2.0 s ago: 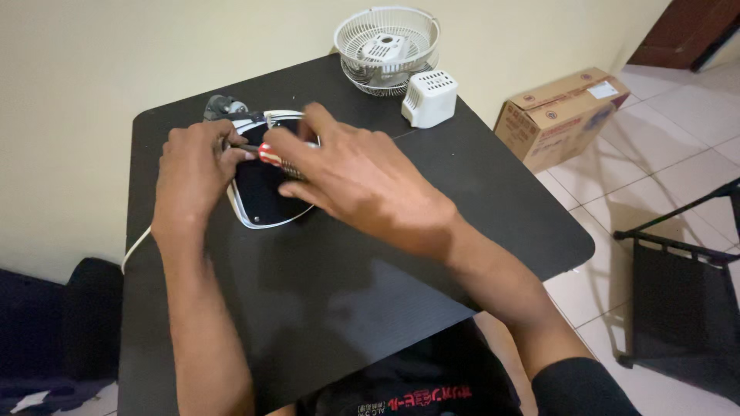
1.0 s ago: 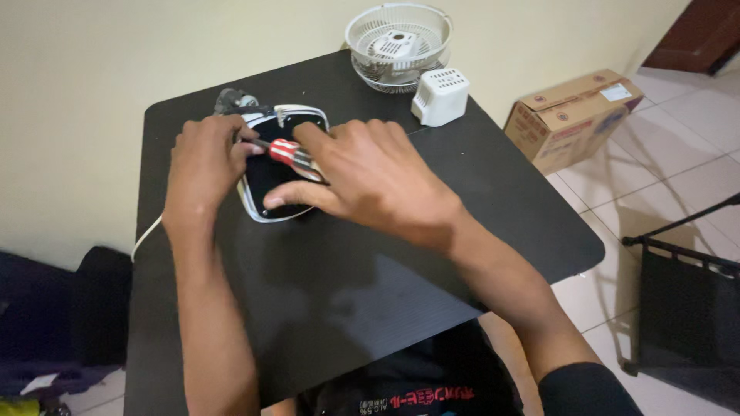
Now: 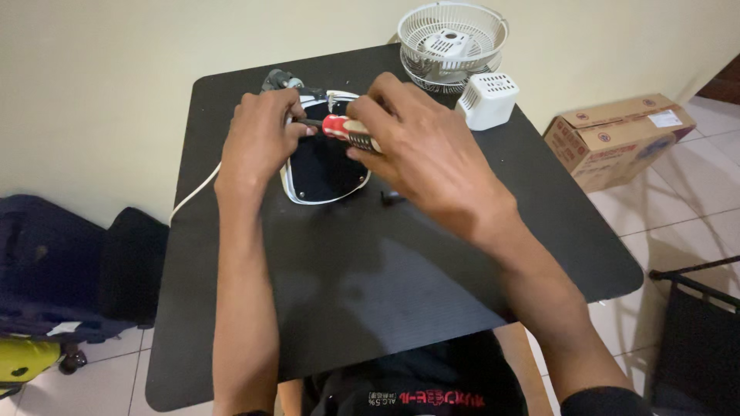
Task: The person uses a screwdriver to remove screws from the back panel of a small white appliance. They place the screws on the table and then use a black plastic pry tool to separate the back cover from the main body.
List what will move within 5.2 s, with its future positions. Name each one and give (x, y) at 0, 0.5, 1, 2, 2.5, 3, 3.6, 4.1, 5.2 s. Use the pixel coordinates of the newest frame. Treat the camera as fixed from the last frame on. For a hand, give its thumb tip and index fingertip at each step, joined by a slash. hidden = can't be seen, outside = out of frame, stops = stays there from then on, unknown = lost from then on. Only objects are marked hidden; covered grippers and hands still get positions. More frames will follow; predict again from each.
left hand: (309, 130)/(298, 121) (307, 127)/(313, 118) (311, 132)/(311, 119) (304, 128)/(307, 111) (302, 129)/(306, 114) (307, 132)/(302, 115) (301, 128)/(297, 113) (297, 131)/(297, 112) (293, 128)/(295, 112)
right hand: (354, 152)/(364, 118) (358, 169)/(338, 104) (339, 143)/(340, 89) (351, 155)/(340, 128) (342, 132)/(367, 117) (323, 169)/(336, 106) (364, 149)/(355, 116) (345, 138)/(369, 119) (348, 143)/(357, 112)

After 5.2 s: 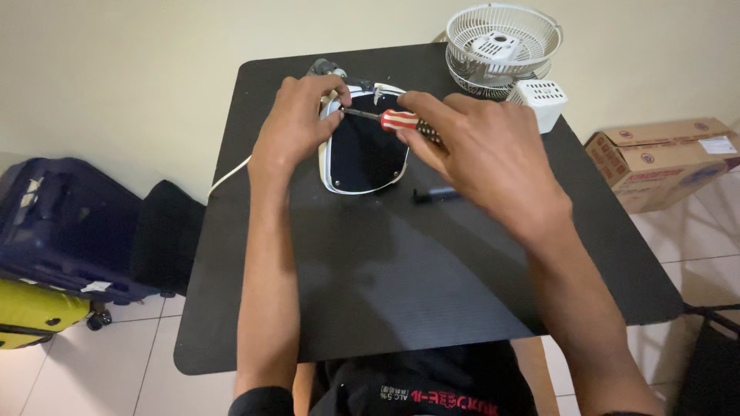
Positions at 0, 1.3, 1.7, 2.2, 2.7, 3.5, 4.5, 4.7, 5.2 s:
right hand: (402, 134)/(413, 104) (384, 145)/(396, 104) (398, 130)/(403, 74) (410, 115)/(428, 50) (404, 150)/(373, 65) (412, 143)/(400, 89) (403, 129)/(417, 117) (402, 126)/(417, 112) (401, 142)/(416, 100)

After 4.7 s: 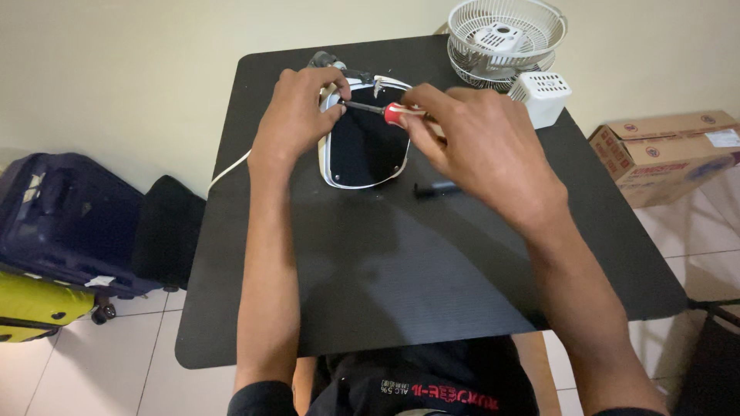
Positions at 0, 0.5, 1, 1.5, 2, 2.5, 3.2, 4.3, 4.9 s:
flag-patterned screwdriver: (395, 113) (402, 111) (396, 108) (399, 110) (398, 115) (394, 109) (403, 106) (411, 98) (404, 105)
right hand: (400, 116)/(415, 102) (399, 133)/(414, 89) (423, 130)/(403, 104) (407, 121)/(413, 87) (393, 146)/(400, 92) (420, 127)/(390, 86) (409, 136)/(406, 68) (421, 108)/(424, 65) (416, 120)/(421, 84)

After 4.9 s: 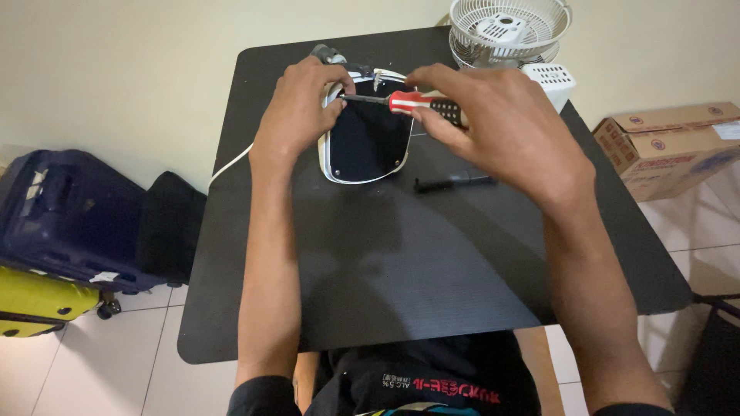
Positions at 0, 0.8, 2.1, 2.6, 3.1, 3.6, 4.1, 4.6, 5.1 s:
flag-patterned screwdriver: (405, 102) (408, 101) (407, 106) (406, 107) (407, 101) (406, 103) (410, 106) (427, 103) (438, 118)
right hand: (418, 117)/(423, 81) (418, 114)/(412, 51) (422, 102)/(428, 93) (409, 142)/(422, 88) (432, 117)/(419, 80) (419, 100)/(422, 76) (423, 140)/(427, 91) (449, 121)/(440, 70) (453, 127)/(451, 79)

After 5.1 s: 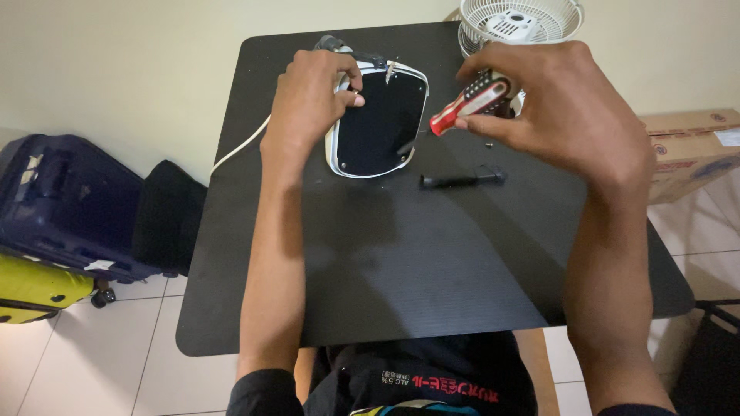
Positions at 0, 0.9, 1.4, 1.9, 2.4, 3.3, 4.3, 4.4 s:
flag-patterned screwdriver: (453, 113) (387, 182) (402, 200) (449, 204) stops
small metal screw: (356, 91) hidden hidden hidden (466, 113) (503, 111) hidden hidden
left hand: (363, 100)/(356, 83) (385, 81)/(389, 71) (423, 106)/(430, 98) (436, 117)/(444, 110) (461, 113)/(464, 103) (502, 114)/(472, 108) (487, 171)/(502, 145) (488, 175)/(498, 156)
right hand: (468, 123)/(468, 74) (390, 192)/(367, 164) (399, 215)/(381, 183) (428, 167)/(426, 146) (458, 127)/(464, 108) (505, 109)/(516, 109) (497, 141)/(491, 126) (498, 137)/(491, 125)

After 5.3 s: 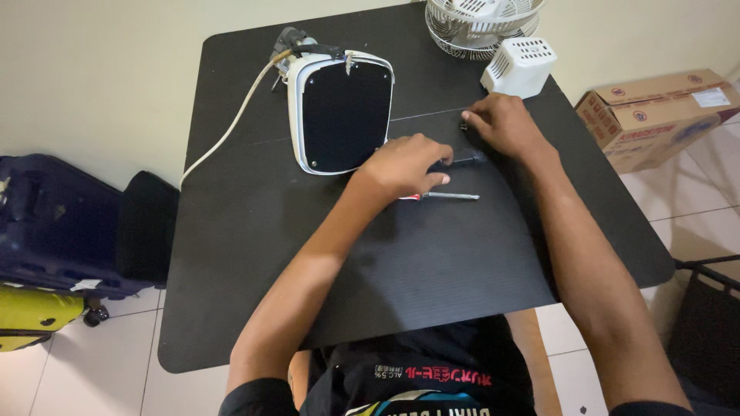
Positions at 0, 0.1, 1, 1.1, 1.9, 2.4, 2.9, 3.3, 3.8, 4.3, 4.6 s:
flag-patterned screwdriver: (417, 196) (417, 196) (417, 196) (417, 196) (394, 192) (404, 182) (375, 169) (373, 178) (378, 182) (371, 192) (372, 187)
left hand: (446, 184)/(444, 164) (445, 187)/(446, 165) (454, 168)/(443, 152) (450, 166)/(434, 157) (342, 141)/(334, 129) (317, 138)/(283, 115) (309, 141)/(291, 119) (317, 142)/(297, 121) (314, 136)/(293, 116) (312, 158)/(296, 112) (310, 158)/(298, 115)
right hand: (464, 116)/(468, 114) (462, 124)/(467, 115) (470, 88)/(467, 105) (456, 93)/(465, 118) (381, 219)/(383, 174) (377, 193)/(390, 163) (393, 161)/(408, 140) (408, 164)/(417, 151) (392, 190)/(388, 170) (391, 197)/(368, 179) (390, 195)/(370, 173)

